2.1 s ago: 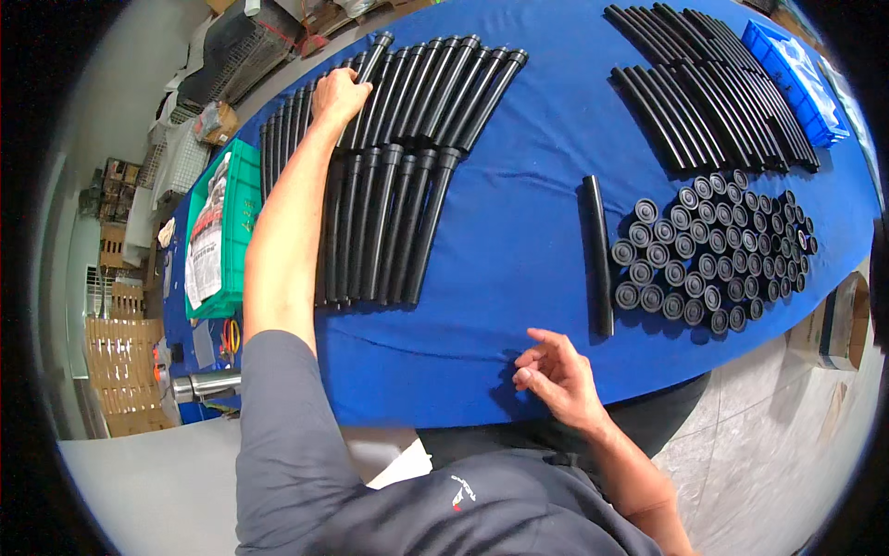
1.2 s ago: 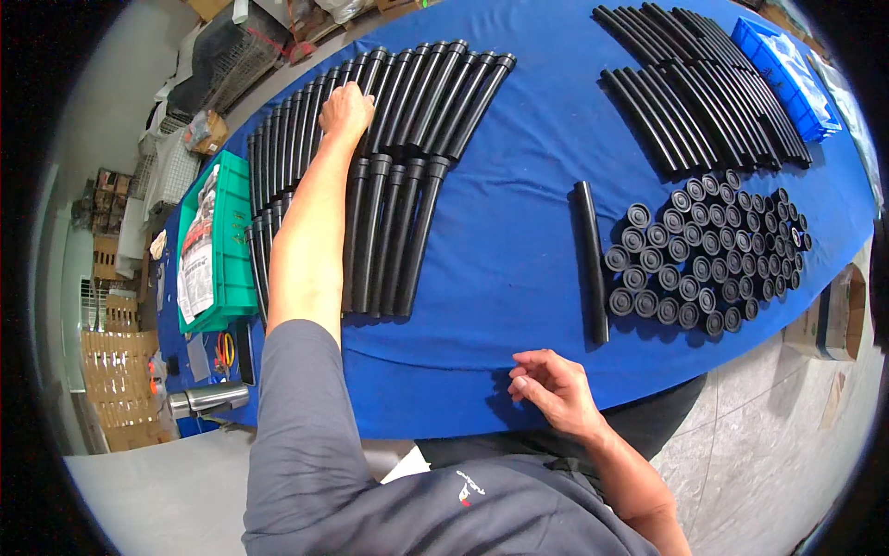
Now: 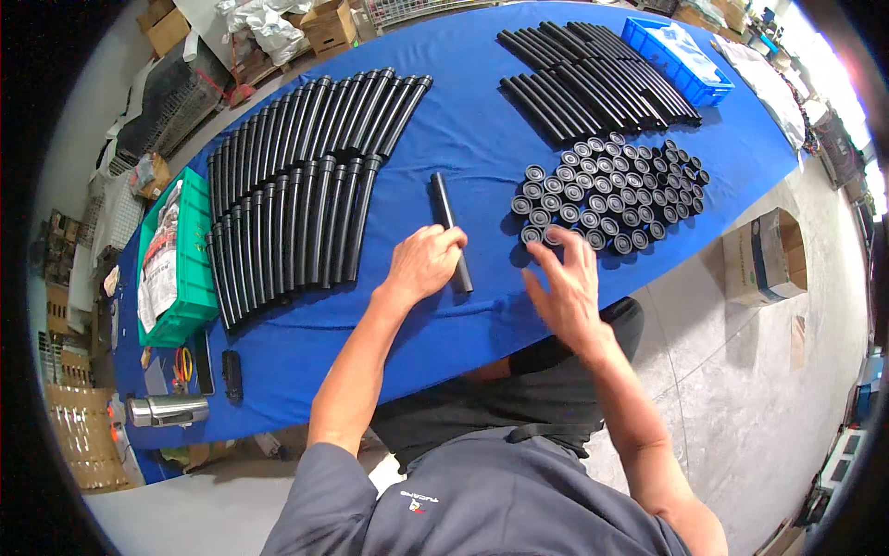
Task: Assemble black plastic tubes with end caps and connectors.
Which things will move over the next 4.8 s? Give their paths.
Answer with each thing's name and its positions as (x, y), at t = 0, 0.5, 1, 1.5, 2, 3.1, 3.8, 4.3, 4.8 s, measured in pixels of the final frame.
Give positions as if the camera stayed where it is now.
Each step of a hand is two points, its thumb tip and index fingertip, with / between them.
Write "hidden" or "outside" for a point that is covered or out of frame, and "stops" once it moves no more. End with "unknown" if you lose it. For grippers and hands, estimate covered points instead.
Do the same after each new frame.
black plastic tube: (451, 232) (423, 243) (402, 267) (401, 268) (400, 268) (414, 331) (420, 340) (446, 325) (447, 322)
round black end cap: (531, 236) (540, 241) (463, 254) stops
round black end cap: (521, 206) (521, 206) (521, 206) (503, 199) (487, 194) (475, 206) stops
left hand: (453, 243)/(460, 244) (439, 276)/(438, 269) (422, 299)/(423, 294) (424, 300)/(424, 293) (420, 299)/(422, 293) (438, 353)/(446, 340) (416, 356)/(419, 333) (411, 348)/(414, 323) (405, 344)/(404, 324)
right hand: (530, 275)/(534, 248) (541, 251)/(532, 226) (470, 262)/(466, 244) (516, 224)/(513, 185) (501, 203)/(495, 191) (460, 329)/(454, 319) (461, 342)/(445, 308) (449, 346)/(441, 313) (440, 341)/(432, 311)

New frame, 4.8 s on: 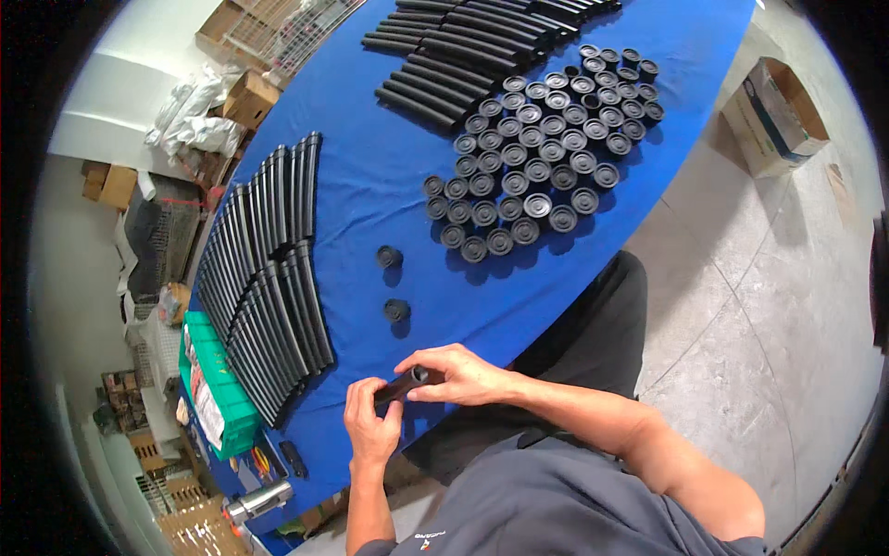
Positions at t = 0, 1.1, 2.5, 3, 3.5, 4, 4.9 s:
black plastic tube: (399, 386) (397, 390) (402, 395) (402, 407) (400, 398) (400, 392) (355, 396)
round black end cap: (396, 310) (396, 310) (396, 310) (396, 310) (396, 310) (396, 310) (418, 287)
left hand: (396, 398)/(383, 385) (395, 400)/(381, 379) (406, 411)/(398, 385) (411, 419)/(398, 400) (405, 414)/(395, 388) (406, 409)/(396, 390) (386, 385)/(374, 368)
right hand: (412, 396)/(397, 369) (429, 402)/(405, 360) (425, 396)/(405, 374) (434, 405)/(408, 390) (428, 401)/(411, 378) (422, 391)/(411, 369) (438, 303)/(410, 292)

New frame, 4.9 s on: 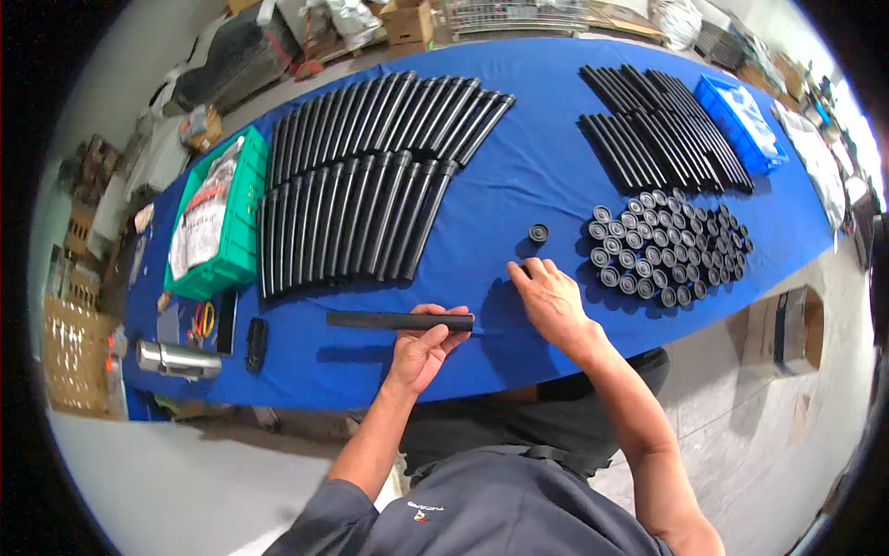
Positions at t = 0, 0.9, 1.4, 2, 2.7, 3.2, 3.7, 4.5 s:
black plastic tube: (400, 321) (408, 321) (405, 318) (431, 324) stops
round black end cap: (529, 268) (495, 322) (493, 327) (513, 331) (499, 340) (485, 335) (488, 339) (491, 342)
left hand: (442, 329)/(439, 308) (453, 324)/(449, 308) (453, 325)/(451, 310) (429, 328)/(435, 306) (419, 333)/(422, 317) (413, 329)/(415, 308) stops
right hand: (530, 291)/(517, 268) (488, 335)/(489, 311) (487, 339)/(484, 312) (488, 344)/(492, 322) (480, 350)/(483, 325) (473, 346)/(476, 319) (472, 353)/(480, 331) (473, 351)/(483, 328)

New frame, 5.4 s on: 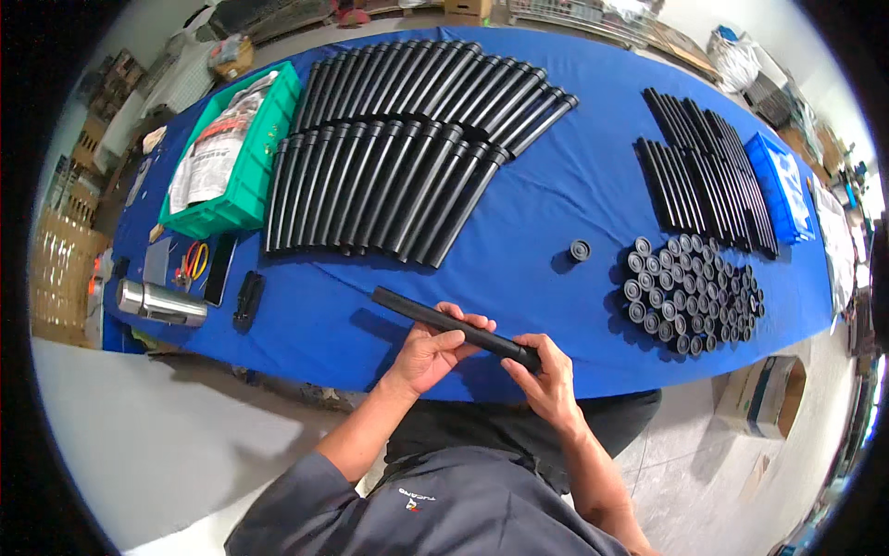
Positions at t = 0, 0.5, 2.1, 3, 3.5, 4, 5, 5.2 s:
round black end cap: (529, 357) (532, 357) (517, 357) (511, 356) (516, 363) (530, 364) (518, 358) (517, 353)
left hand: (460, 334)/(458, 313) (466, 331)/(467, 311) (444, 331)/(446, 310) (438, 330)/(444, 307) (438, 330)/(446, 307) (448, 333)/(452, 313) (436, 323)/(446, 302) (435, 322)/(444, 302)

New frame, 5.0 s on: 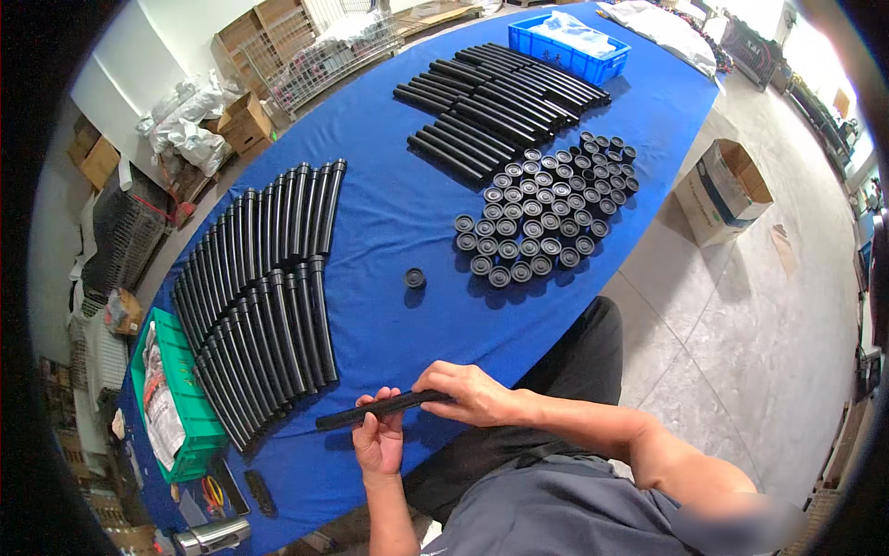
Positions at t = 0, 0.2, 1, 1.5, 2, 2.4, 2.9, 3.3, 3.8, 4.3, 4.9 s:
black plastic tube: (378, 407) (378, 407) (386, 410) (392, 407) (389, 409) (387, 407) (381, 410) (424, 430) (366, 354) (295, 329) (291, 325)
round black end cap: (438, 395) (439, 390) (452, 388) (458, 384) (454, 389) (449, 387) (442, 378) (465, 362) (365, 302) (289, 272) (285, 272)
left hand: (370, 416)/(365, 396) (368, 417)/(364, 398) (379, 416)/(376, 396) (381, 416)/(378, 396) (373, 418)/(369, 398) (370, 419)/(368, 399) (373, 421)/(366, 402) (394, 436)/(410, 409) (377, 387)/(358, 368) (306, 324)/(294, 323) (313, 315)/(292, 305)
right hand: (425, 408)/(414, 384) (428, 407)/(421, 388) (441, 404)/(433, 378) (449, 403)/(442, 379) (437, 405)/(433, 381) (438, 406)/(433, 384) (424, 394)/(419, 374) (456, 376)/(449, 361) (452, 358)/(435, 332) (449, 354)/(431, 338) (442, 355)/(428, 348)

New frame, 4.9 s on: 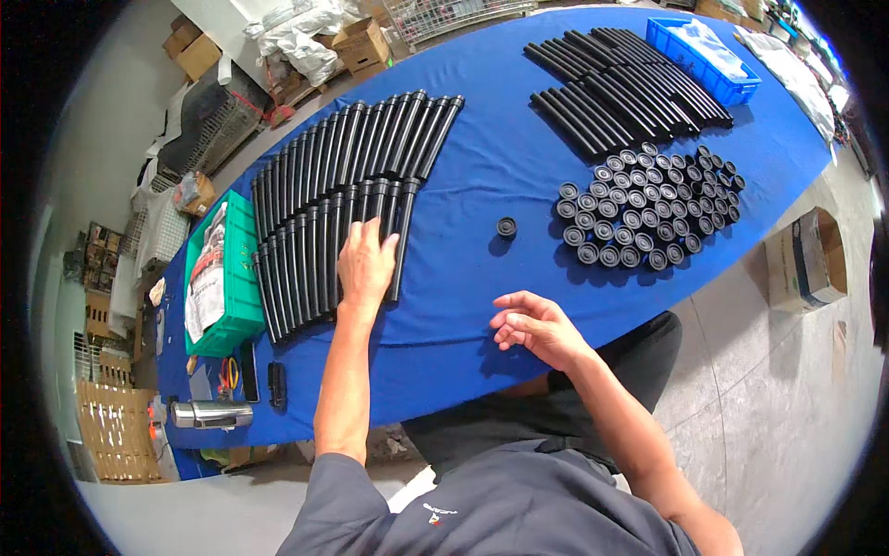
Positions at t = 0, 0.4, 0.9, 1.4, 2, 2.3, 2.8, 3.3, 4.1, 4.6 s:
pair of black plastic tubes: hidden hidden hidden hidden hidden hidden (639, 113) (632, 105) (542, 301) (457, 293)
left hand: (395, 236)/(376, 220) (478, 232)/(474, 218) (458, 222)/(455, 217) (461, 226)/(458, 221) (459, 227)/(455, 224) (459, 228)/(454, 224) (460, 229)/(456, 227) (467, 227)/(463, 225) (470, 214)/(473, 215) (484, 316)/(451, 263)
right hand: (510, 314)/(497, 303) (505, 326)/(495, 317) (547, 195)/(546, 186) (670, 137)/(668, 139) (666, 133)/(661, 136) (667, 131)/(661, 134) (663, 125)/(652, 120) (667, 128)/(662, 126) (540, 212)/(543, 228) (444, 236)/(454, 241)

